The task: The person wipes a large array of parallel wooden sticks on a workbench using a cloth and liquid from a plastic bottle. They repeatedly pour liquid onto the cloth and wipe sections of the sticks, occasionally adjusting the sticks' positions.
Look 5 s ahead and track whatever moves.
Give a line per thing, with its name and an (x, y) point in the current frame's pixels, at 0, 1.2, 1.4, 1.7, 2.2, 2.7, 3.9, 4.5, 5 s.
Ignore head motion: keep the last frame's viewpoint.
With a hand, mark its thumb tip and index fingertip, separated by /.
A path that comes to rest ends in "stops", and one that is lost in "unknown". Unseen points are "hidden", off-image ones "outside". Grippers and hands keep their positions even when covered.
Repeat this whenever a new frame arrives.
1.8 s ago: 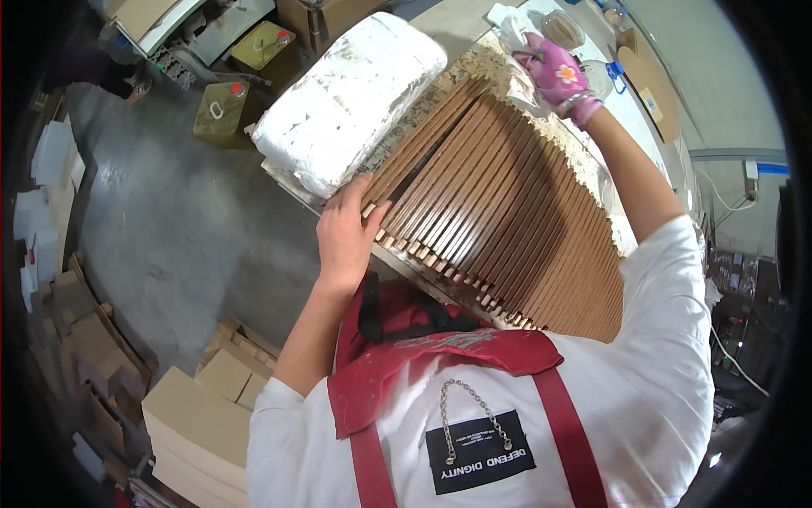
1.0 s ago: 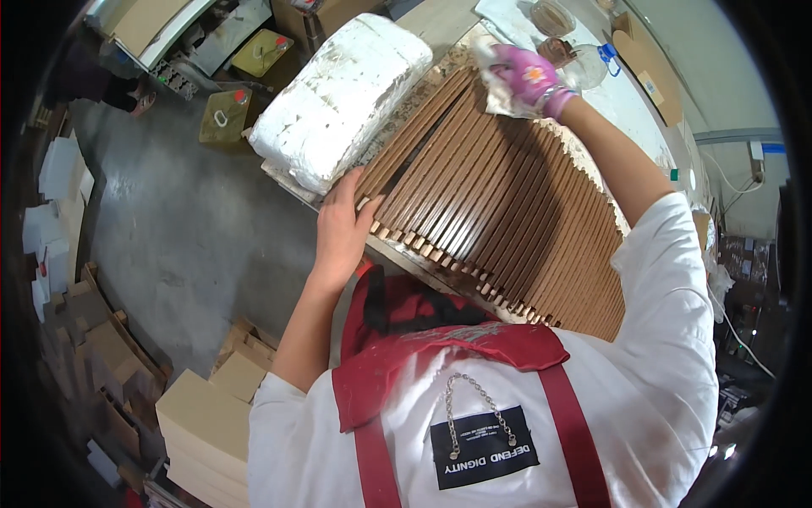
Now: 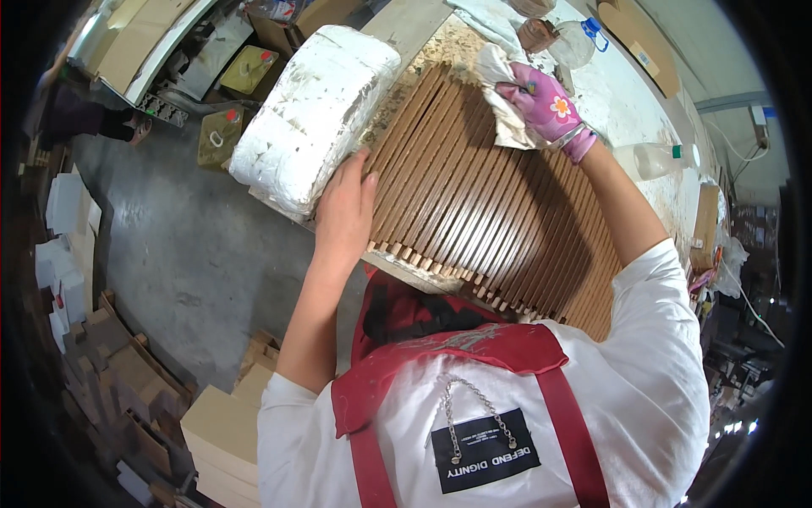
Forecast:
stained white cloth: (507, 102) (586, 123) (575, 192) (599, 241) (692, 250) (672, 137) (632, 241) (628, 237) (628, 233)
clear plastic bottle with white cap and green label: (652, 160) (652, 160) (652, 160) (652, 160) (652, 160) (643, 157) (700, 234) (706, 241) (698, 227)
left hand: (368, 178)/(359, 153) (386, 174)/(379, 147) (507, 196)/(508, 158) (604, 209)/(599, 206) (632, 212)/(627, 196) (624, 172)/(628, 134) (665, 168)/(678, 187) (672, 169)/(680, 186) (648, 159)/(672, 179)
right hand: (500, 91)/(496, 84) (611, 109)/(599, 101) (614, 186)/(596, 177) (632, 244)/(614, 222) (687, 282)/(691, 258) (667, 165)/(681, 135) (644, 244)/(645, 224) (643, 243)/(643, 220) (650, 233)/(643, 208)

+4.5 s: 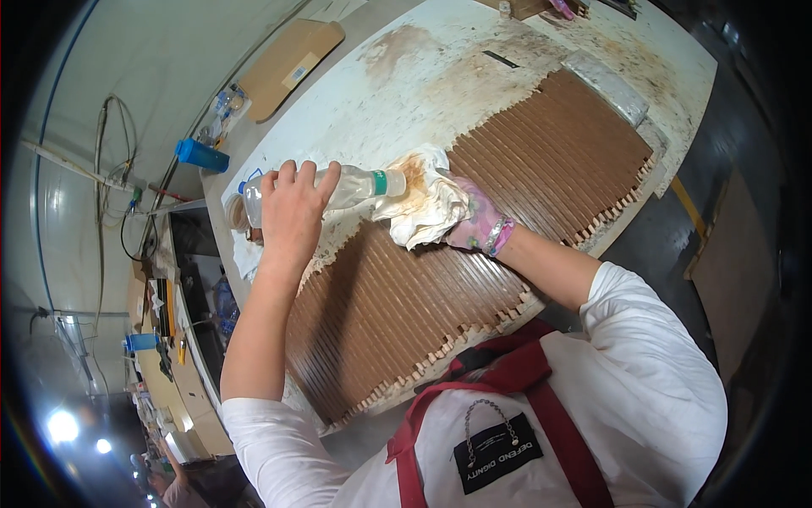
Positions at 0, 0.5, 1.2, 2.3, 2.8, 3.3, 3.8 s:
stained white cloth: (422, 198) (417, 200) (442, 191) (279, 353) (306, 365) (276, 311) (279, 293)
clear plastic bottle with white cap and green label: (340, 189) (342, 192) (337, 173) (304, 222) stops
left hand: (309, 193)/(333, 166) (322, 195)/(338, 160) (360, 206)/(319, 192) (325, 394)/(313, 392) stops
right hand: (437, 172)/(408, 172) (423, 162)/(394, 171) (461, 226)/(438, 194) (280, 357)/(278, 346) (299, 357)/(295, 351) (289, 318)/(285, 313) (278, 299)/(277, 292)

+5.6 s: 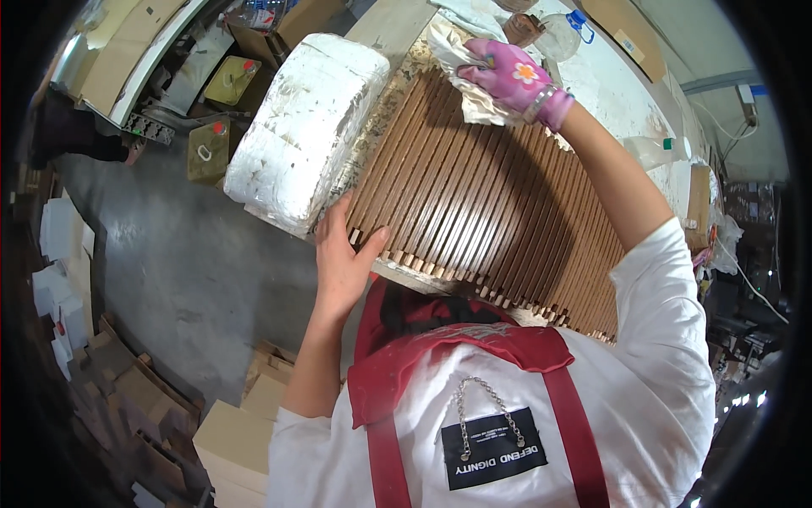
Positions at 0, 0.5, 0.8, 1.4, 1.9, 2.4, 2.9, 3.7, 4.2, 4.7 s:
stained white cloth: (466, 70) (431, 110) (452, 95) (461, 100) (511, 70) (482, 114) (454, 143) (513, 177) (545, 124) (541, 126)
left hand: (382, 232)/(349, 195) (372, 233)/(346, 197) (375, 236)/(346, 195) (377, 255)/(341, 197) (371, 252)/(336, 195) (408, 219)/(374, 149) (407, 217)/(373, 150) (494, 262)/(503, 210) (497, 264)/(507, 212) (494, 263)/(512, 217)
right hand: (456, 68)/(455, 57) (426, 132)/(426, 113) (435, 103)/(430, 98) (440, 113)/(443, 118) (501, 71)/(495, 76) (475, 140)/(476, 131) (452, 154)/(455, 146) (516, 176)/(521, 178) (542, 120)/(547, 118) (538, 115)/(533, 120)

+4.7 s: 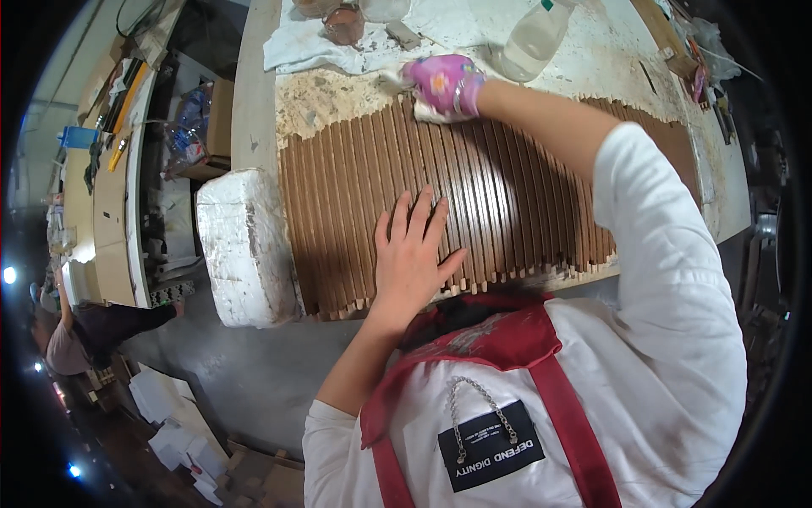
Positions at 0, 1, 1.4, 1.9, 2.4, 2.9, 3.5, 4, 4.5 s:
stained white cloth: (421, 91) (456, 175) (449, 130) (398, 215) (608, 178) (516, 120) (504, 105) (692, 235) (589, 98)
left hand: (455, 252)/(440, 203) (405, 133)/(407, 107) (398, 133)/(396, 103) (378, 136)/(383, 105) (385, 132)/(387, 96) (464, 126)/(460, 96) (463, 121)/(464, 94) (543, 172)/(558, 152) (599, 262)/(619, 231)
right hand: (408, 87)/(413, 92) (461, 180)/(455, 159) (441, 119)/(447, 113) (401, 227)/(403, 212) (639, 188)/(614, 159) (510, 138)/(510, 130) (500, 117)/(500, 107) (696, 225)/(685, 209) (584, 98)/(582, 97)

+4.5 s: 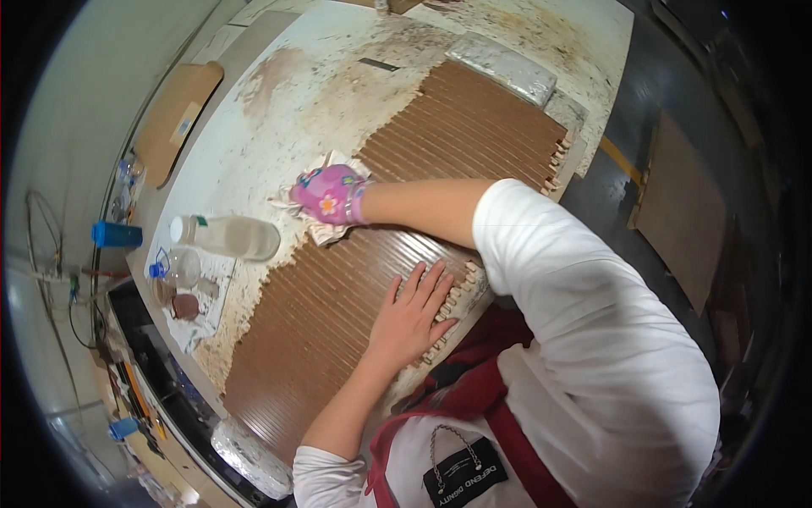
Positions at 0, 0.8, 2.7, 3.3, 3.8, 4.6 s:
stained white cloth: (320, 199) (386, 202) (326, 269) (313, 241) (331, 285) (313, 282)
left hand: (453, 321)/(447, 277) (471, 288)/(467, 242) (405, 323)/(375, 293) (415, 310)/(379, 281) (421, 325)/(390, 297) (428, 325)/(393, 290)
right hand: (311, 213)/(317, 203) (368, 201)/(365, 191) (307, 255)/(316, 245) (295, 243)/(300, 232) (316, 296)/(325, 284) (301, 296)/(312, 286)

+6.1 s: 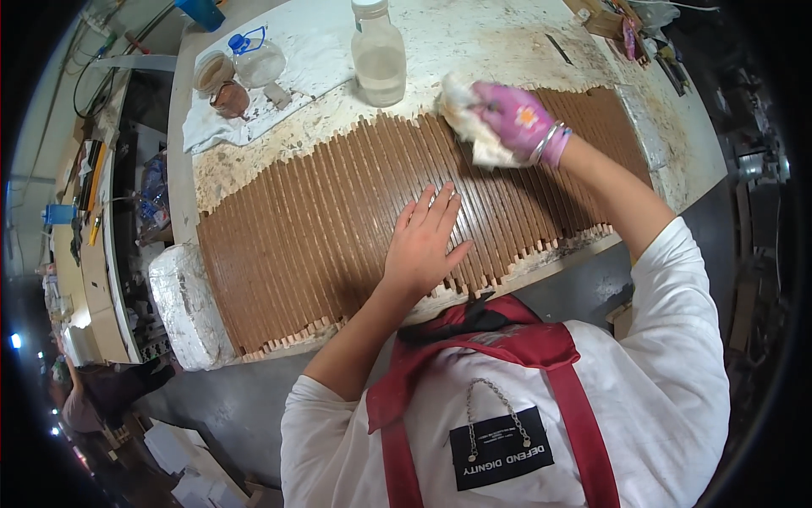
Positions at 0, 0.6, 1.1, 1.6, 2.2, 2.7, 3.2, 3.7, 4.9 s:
stained white cloth: (473, 122) (605, 27) (553, 176) (573, 142) (600, 151) (528, 148) (476, 225) (510, 148) (647, 224)
right hand: (465, 111)/(466, 117) (548, 57)/(533, 57) (565, 156)/(543, 135) (587, 129)/(573, 111) (629, 132)/(608, 120) (528, 126)/(522, 101) (482, 224)/(476, 213) (507, 173)/(502, 167) (662, 228)/(656, 216)

